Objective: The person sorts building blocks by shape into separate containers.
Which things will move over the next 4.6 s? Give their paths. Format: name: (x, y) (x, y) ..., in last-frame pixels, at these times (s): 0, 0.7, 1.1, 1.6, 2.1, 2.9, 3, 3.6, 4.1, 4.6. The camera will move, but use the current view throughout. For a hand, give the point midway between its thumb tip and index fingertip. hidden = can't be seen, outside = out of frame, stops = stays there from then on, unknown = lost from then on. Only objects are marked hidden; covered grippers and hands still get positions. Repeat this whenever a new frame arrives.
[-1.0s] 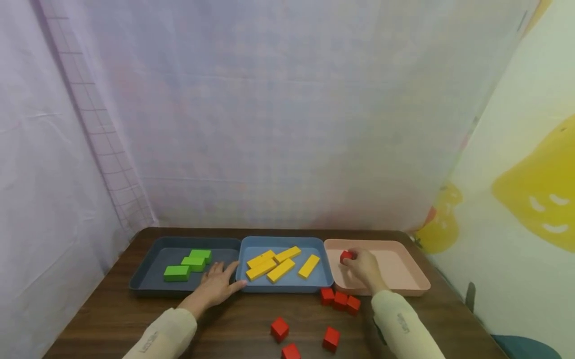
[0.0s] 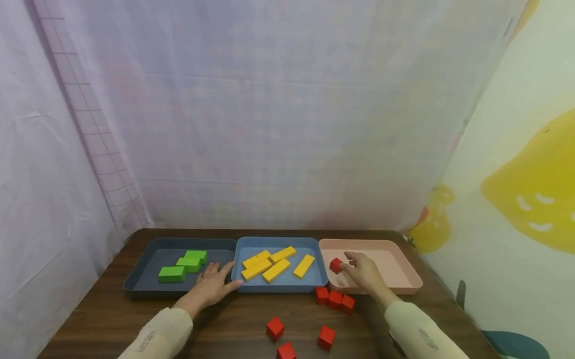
red cube: (348, 303) (348, 303) (348, 303) (348, 303) (349, 303) (351, 277) (354, 273) (361, 261) (361, 262) (354, 265)
right hand: (350, 257) (356, 270) (357, 295) (353, 299) (355, 300) (359, 274) (360, 269) (367, 257) (367, 259) (362, 262)

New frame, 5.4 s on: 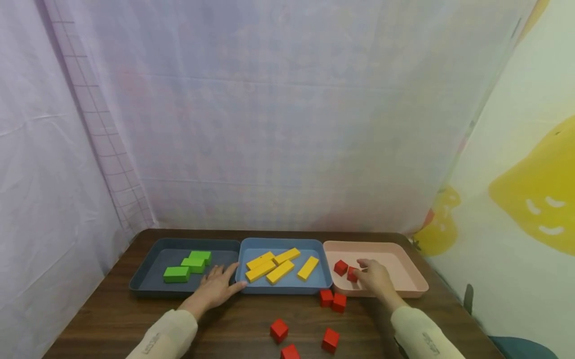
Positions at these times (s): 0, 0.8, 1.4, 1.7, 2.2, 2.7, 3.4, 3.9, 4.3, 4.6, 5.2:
red cube: (339, 302) (339, 302) (339, 302) (339, 302) (339, 302) (338, 300) (340, 302) (338, 303) (346, 282) (359, 268) (373, 263)
right hand: (362, 264) (361, 264) (348, 275) (343, 287) (342, 294) (343, 296) (346, 295) (345, 299) (353, 278) (365, 265) (381, 260)

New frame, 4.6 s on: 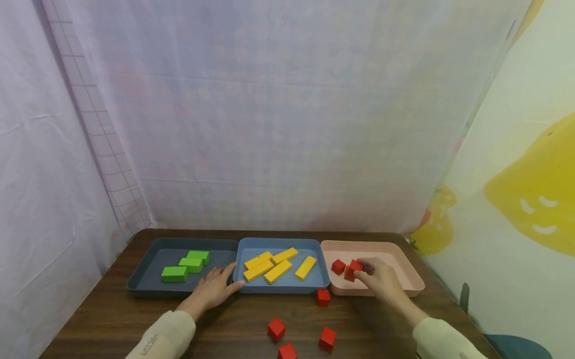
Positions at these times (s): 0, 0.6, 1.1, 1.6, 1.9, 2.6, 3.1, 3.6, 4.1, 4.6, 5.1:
red cube: (356, 267) (370, 262) (364, 268) stops
right hand: (362, 264) (378, 260) (375, 258) (370, 257) (361, 258) (342, 280) (344, 290) (340, 292) (341, 293) (340, 292) (331, 295)

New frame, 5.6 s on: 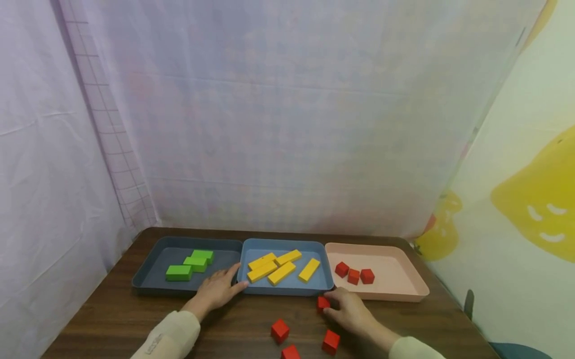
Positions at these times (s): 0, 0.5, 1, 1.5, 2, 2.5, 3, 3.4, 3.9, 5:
red cube: (323, 303) (326, 301) (354, 265) (377, 263) (378, 269) stops
red cube: (331, 342) (331, 342) (331, 342) (331, 342) (331, 342) (331, 342) (331, 342) (331, 342) (330, 339) (363, 273)
right hand: (330, 300) (332, 296) (359, 263) (382, 261) (385, 265) (367, 262) (338, 289) (338, 311) (333, 335) (366, 272)

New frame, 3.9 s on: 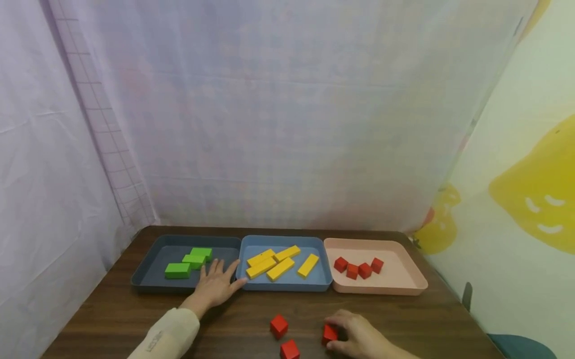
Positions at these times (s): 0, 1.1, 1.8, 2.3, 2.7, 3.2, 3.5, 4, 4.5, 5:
red cube: (330, 334) (362, 268) (376, 265) (374, 267) (375, 267) (377, 276) (378, 282) stops
right hand: (332, 329) (365, 267) (375, 267) (377, 265) (378, 264) (377, 265) (375, 259) (340, 265) (290, 305) (282, 321)

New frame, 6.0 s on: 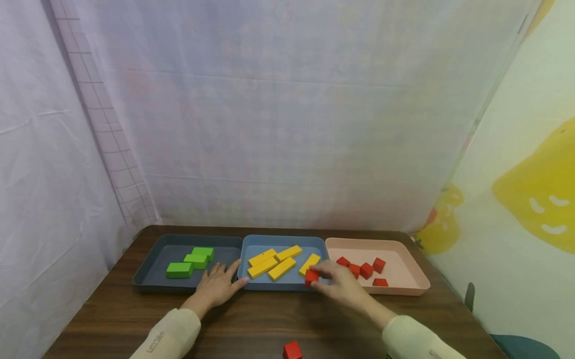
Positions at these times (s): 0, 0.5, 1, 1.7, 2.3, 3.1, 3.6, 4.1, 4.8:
red cube: (312, 277) (379, 250) (395, 265) (392, 276) stops
red cube: (292, 350) (292, 350) (292, 350) (292, 350) (292, 350) (292, 350) (292, 351) (293, 351) (334, 270)
right hand: (317, 273) (381, 247) (402, 260) (391, 254) (344, 262) (302, 334) (302, 343) (300, 343) (340, 267)

